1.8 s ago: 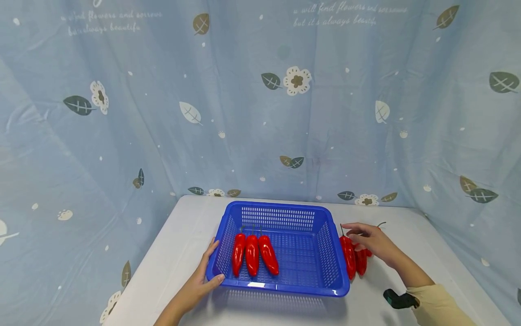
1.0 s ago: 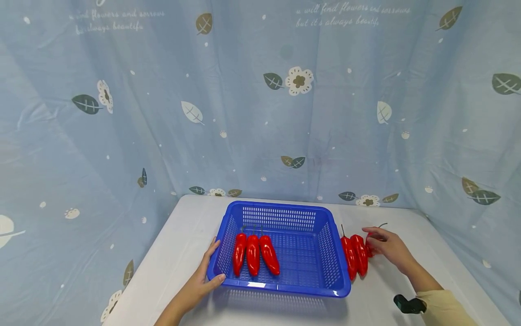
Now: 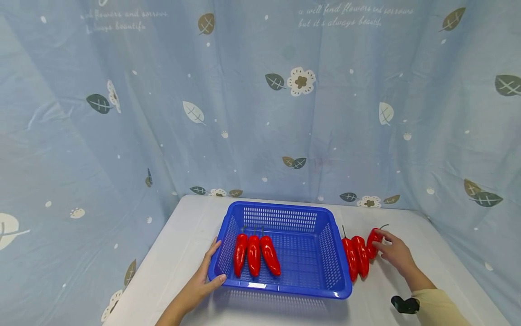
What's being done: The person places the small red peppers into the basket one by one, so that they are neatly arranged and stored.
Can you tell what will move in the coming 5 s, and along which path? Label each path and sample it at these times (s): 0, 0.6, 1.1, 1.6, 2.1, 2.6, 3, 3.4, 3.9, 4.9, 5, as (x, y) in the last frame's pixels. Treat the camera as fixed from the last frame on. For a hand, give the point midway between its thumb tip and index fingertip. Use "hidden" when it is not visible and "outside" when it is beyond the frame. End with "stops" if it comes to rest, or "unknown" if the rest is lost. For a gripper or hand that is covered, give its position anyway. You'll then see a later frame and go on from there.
small red pepper: (374, 244) (376, 247) (378, 252) (377, 258) (378, 258) (376, 256) (373, 255) (369, 255) (364, 255) (354, 249) (353, 248)
right hand: (377, 240) (376, 246) (376, 251) (376, 256) (377, 256) (376, 255) (373, 253) (368, 254) (363, 253) (354, 245) (352, 245)

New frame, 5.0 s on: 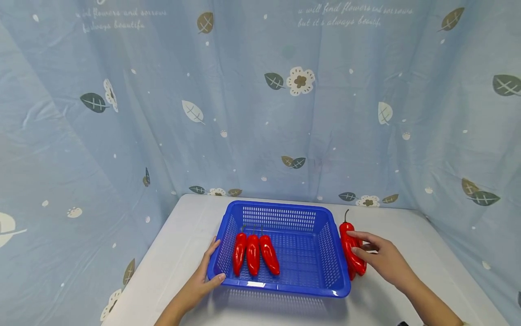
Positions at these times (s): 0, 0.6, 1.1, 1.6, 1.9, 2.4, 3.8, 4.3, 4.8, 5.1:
small red pepper: (352, 247) (340, 248) (329, 246) (318, 242) (312, 240) (306, 234) (294, 234) (292, 240) (288, 245) (286, 248)
right hand: (351, 244) (339, 245) (327, 244) (315, 240) (310, 238) (304, 232) (291, 233) (288, 239) (284, 245) (281, 249)

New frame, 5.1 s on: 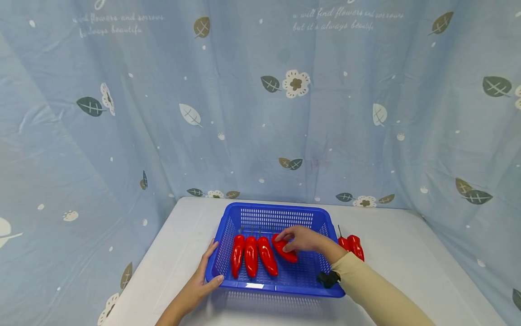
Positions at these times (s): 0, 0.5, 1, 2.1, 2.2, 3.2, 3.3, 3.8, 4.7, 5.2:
right hand: (279, 250) (276, 253) (276, 255) (284, 242) (284, 242) (292, 238) (293, 238) (300, 237) (316, 236) (326, 237)

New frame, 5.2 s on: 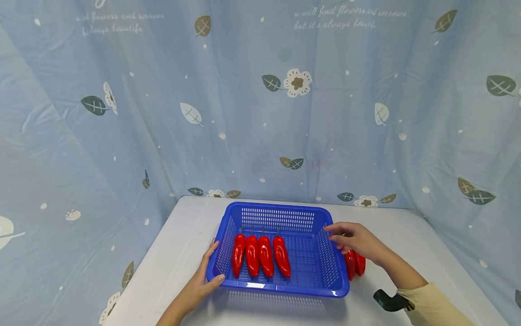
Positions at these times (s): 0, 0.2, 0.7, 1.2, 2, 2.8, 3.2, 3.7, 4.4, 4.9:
small red pepper: (359, 258) (359, 258) (359, 258) (359, 258) (358, 254) (368, 259) (374, 261) (373, 261) (372, 259) (368, 257)
right hand: (327, 236) (331, 236) (340, 238) (351, 243) (358, 249) (367, 256) (373, 257) (373, 257) (372, 258) (369, 256)

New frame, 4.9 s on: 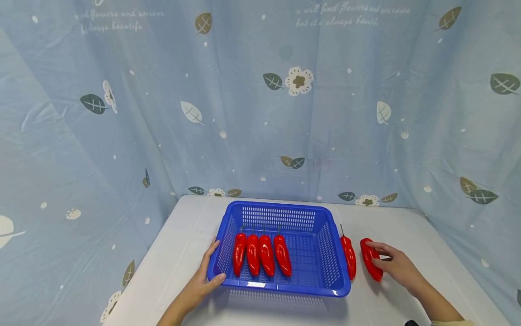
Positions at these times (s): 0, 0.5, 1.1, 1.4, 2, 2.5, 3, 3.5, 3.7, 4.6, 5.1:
small red pepper: (371, 259) (365, 255) (359, 251) (353, 249) (342, 246) (331, 244) (322, 238) (314, 233) (311, 231) (300, 235) (298, 241)
right hand: (370, 255) (365, 252) (358, 247) (354, 245) (341, 244) (330, 240) (319, 233) (311, 228) (308, 226) (296, 231) (294, 239)

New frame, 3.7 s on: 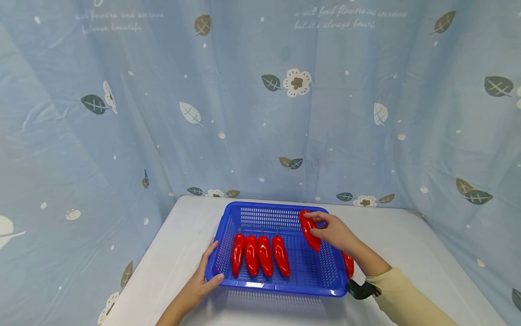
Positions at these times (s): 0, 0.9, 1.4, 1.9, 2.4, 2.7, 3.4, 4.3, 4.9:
small red pepper: (309, 231) (298, 235) (296, 241) (294, 249) (292, 254) stops
right hand: (306, 226) (294, 231) (293, 239) (290, 248) (287, 251) (286, 252) (289, 248) (294, 237) (301, 236)

